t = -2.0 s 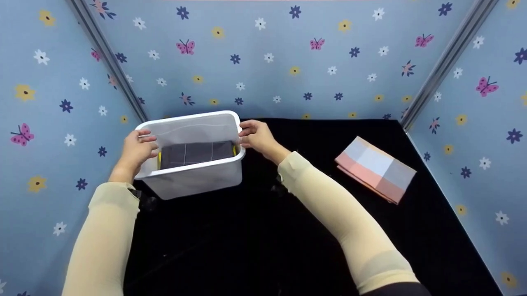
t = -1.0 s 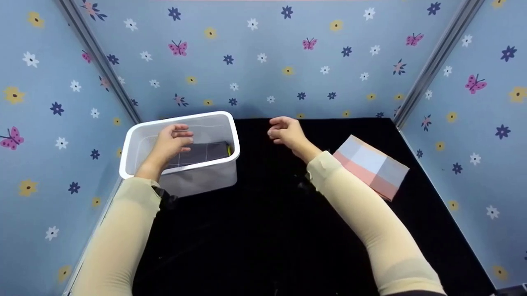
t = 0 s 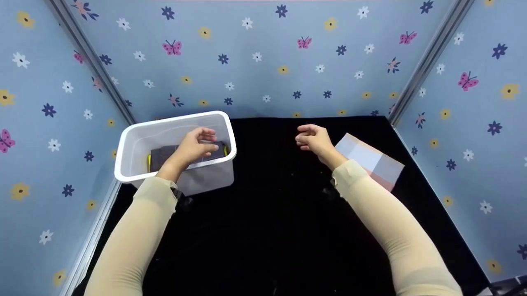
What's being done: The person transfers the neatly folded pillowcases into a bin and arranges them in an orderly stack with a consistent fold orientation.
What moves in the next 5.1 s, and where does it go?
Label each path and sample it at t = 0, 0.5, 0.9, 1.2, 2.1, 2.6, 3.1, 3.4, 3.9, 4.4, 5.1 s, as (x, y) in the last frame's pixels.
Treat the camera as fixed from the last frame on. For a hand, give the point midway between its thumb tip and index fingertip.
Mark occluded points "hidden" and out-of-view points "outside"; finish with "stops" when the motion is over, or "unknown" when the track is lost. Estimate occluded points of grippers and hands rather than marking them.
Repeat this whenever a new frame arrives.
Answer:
left hand: (212, 137) (222, 147) (225, 152) stops
right hand: (291, 130) (307, 134) (320, 139) (327, 142) (339, 152) (351, 157) (363, 163) (369, 166) (379, 171) (386, 170) (382, 167)

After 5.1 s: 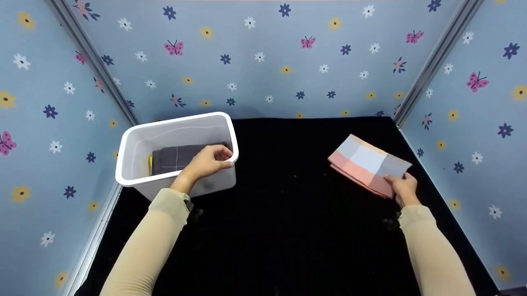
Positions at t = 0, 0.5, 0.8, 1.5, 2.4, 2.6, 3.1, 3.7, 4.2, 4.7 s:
folded pink, blue and grey checked pillowcase: (369, 166) (368, 165) (368, 162) (366, 154) (364, 147) (363, 145) (355, 144) (344, 147) (332, 153) (319, 163)
left hand: (227, 157) (227, 157) (228, 156) (228, 146) (256, 148) (260, 150) (266, 158) (268, 163) stops
right hand: (387, 170) (388, 164) (387, 156) (383, 142) (376, 126) (374, 125) (367, 122) (353, 124) (338, 129) (324, 137)

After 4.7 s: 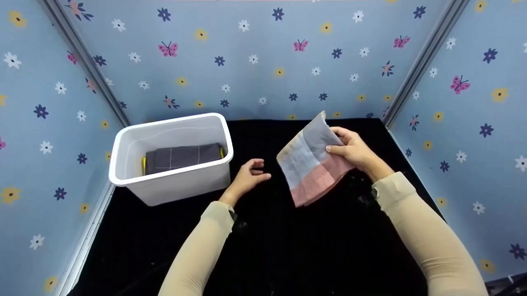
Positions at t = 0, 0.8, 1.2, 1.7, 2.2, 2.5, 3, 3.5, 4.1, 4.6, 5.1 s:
folded pink, blue and grey checked pillowcase: (313, 161) (303, 171) (299, 165) (300, 168) (298, 174) (299, 175) (298, 175) (294, 171) (286, 157) (275, 151) (264, 147)
left hand: (262, 165) (265, 175) (256, 165) (259, 155) (264, 162) (266, 171) (264, 165) (258, 155) (248, 140) (234, 135) (221, 131)
right hand: (317, 137) (308, 148) (316, 141) (321, 148) (319, 159) (320, 160) (317, 158) (313, 159) (308, 149) (299, 143) (289, 139)

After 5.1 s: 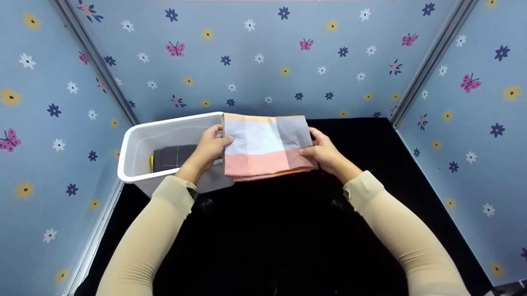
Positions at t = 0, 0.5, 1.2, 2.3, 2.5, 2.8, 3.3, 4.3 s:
folded pink, blue and grey checked pillowcase: (268, 146) (255, 144) (239, 141) (208, 134) (201, 132) (196, 130) (185, 128) (185, 144)
left hand: (226, 130) (213, 129) (195, 128) (163, 119) (158, 117) (151, 115) (140, 114) (139, 133)
right hand: (293, 138) (282, 135) (265, 131) (237, 123) (233, 121) (227, 120) (218, 122) (219, 133)

